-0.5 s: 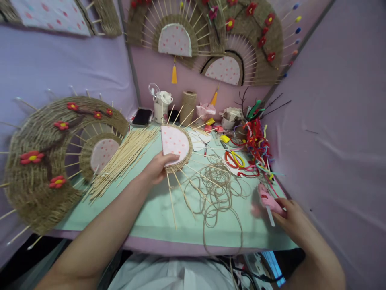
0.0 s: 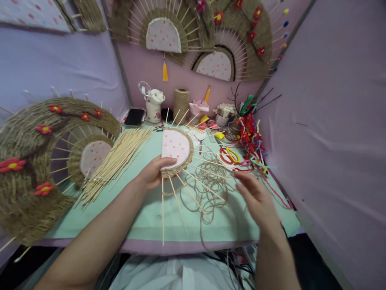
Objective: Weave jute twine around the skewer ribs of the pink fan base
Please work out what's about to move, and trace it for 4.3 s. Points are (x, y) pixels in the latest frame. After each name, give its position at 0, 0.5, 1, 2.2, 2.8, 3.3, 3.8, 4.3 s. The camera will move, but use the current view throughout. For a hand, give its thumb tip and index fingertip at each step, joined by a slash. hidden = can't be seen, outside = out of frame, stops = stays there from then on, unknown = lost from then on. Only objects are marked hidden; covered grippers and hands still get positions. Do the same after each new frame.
pink dotted fan base with skewer ribs: (176, 151) (183, 156) (184, 156) (176, 152) (180, 152) stops
left hand: (178, 161)/(182, 155) (184, 168)/(189, 158) (185, 170)/(191, 161) (181, 161)/(183, 156) (188, 167)/(187, 155) stops
right hand: (240, 185)/(238, 176) (216, 179)/(213, 181) (213, 178)/(212, 180) (234, 180)/(233, 177) (211, 173)/(213, 177) (211, 173)/(212, 179) (211, 174)/(214, 181) (219, 170)/(217, 177)

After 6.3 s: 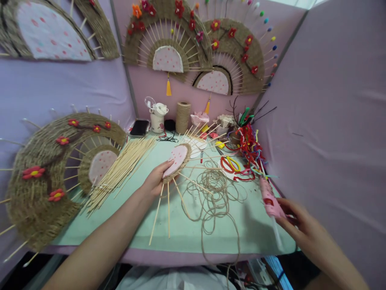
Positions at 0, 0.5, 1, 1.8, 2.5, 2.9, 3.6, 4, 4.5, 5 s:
pink dotted fan base with skewer ribs: (177, 160) (179, 162) (180, 162) (179, 163) (180, 166) stops
pink hot glue gun: (270, 200) (240, 189) (223, 188) (207, 174) (194, 166) stops
left hand: (175, 162)/(178, 160) (177, 165)/(181, 162) (177, 164)/(185, 163) (179, 169)/(187, 165) (178, 168)/(188, 169) stops
right hand: (271, 214)/(269, 203) (237, 199)/(224, 191) (215, 191)/(211, 178) (203, 177)/(203, 177) (193, 170)/(194, 174) (194, 170)/(195, 171) (195, 170)/(199, 167) stops

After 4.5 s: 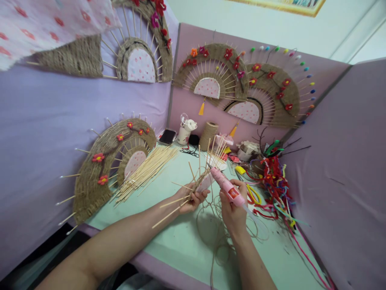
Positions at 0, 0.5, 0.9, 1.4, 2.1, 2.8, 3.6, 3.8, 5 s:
pink hot glue gun: (227, 187) (227, 187) (253, 194) (281, 241) (298, 243) stops
left hand: (202, 184)/(211, 188) (201, 183)/(211, 188) (201, 185)/(209, 188) (200, 179)/(205, 182) (209, 181)/(210, 182) (210, 182)/(210, 181) (206, 179)/(205, 176) (205, 178)/(205, 178) (203, 176)/(203, 178)
right hand: (222, 190)/(226, 187) (222, 190)/(226, 188) (244, 196)/(248, 194) (281, 245)/(286, 248) (231, 207)/(230, 212) (240, 207)/(239, 211) (247, 213)/(246, 204) (251, 217)/(253, 205) (255, 204)/(251, 204)

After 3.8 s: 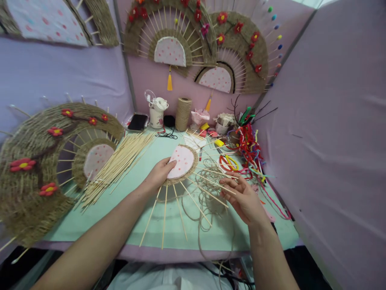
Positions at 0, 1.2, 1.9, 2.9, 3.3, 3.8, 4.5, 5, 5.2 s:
right hand: (225, 186)/(228, 174) (228, 174)/(225, 175) (236, 173)/(237, 180) (216, 166)/(214, 170) (232, 178)/(231, 178) (205, 182)/(204, 181) (207, 182)/(209, 182) stops

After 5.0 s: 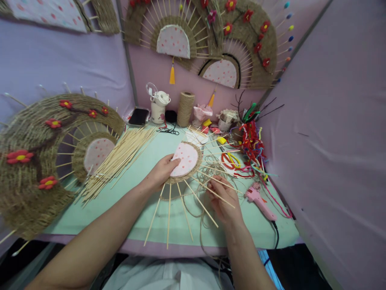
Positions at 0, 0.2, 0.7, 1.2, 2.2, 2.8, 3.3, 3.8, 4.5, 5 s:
right hand: (210, 179)/(211, 179) (210, 179)/(211, 179) (212, 178)/(212, 178) (207, 179)/(206, 177) (209, 179)/(208, 176) (212, 180)/(213, 182) (217, 179)/(214, 178) (233, 179)/(232, 176) (221, 184)/(219, 180) (257, 200)/(263, 194)

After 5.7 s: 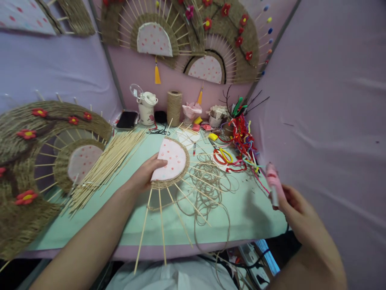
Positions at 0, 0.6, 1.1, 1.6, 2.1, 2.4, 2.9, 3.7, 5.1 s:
pink dotted fan base with skewer ribs: (171, 160) (174, 164) (174, 164) (173, 165) (173, 165) (173, 165) (168, 159) (174, 164) (178, 166)
pink hot glue gun: (274, 185) (237, 186) (228, 188) (227, 188) (227, 188) (228, 187) (261, 192) (254, 199) (254, 199)
left hand: (169, 162)/(171, 156) (173, 166)/(175, 158) (173, 167)/(175, 159) (173, 167)/(175, 159) (173, 167)/(175, 160) (173, 167)/(175, 160) (166, 160)/(170, 156) (172, 165)/(179, 161) (173, 168)/(181, 161)
right hand: (269, 193)/(267, 189) (236, 197)/(240, 212) (228, 196)/(234, 213) (227, 196)/(235, 216) (227, 195)/(232, 213) (228, 195)/(233, 210) (257, 195)/(262, 199) (215, 179)/(211, 175) (211, 179)/(210, 182)

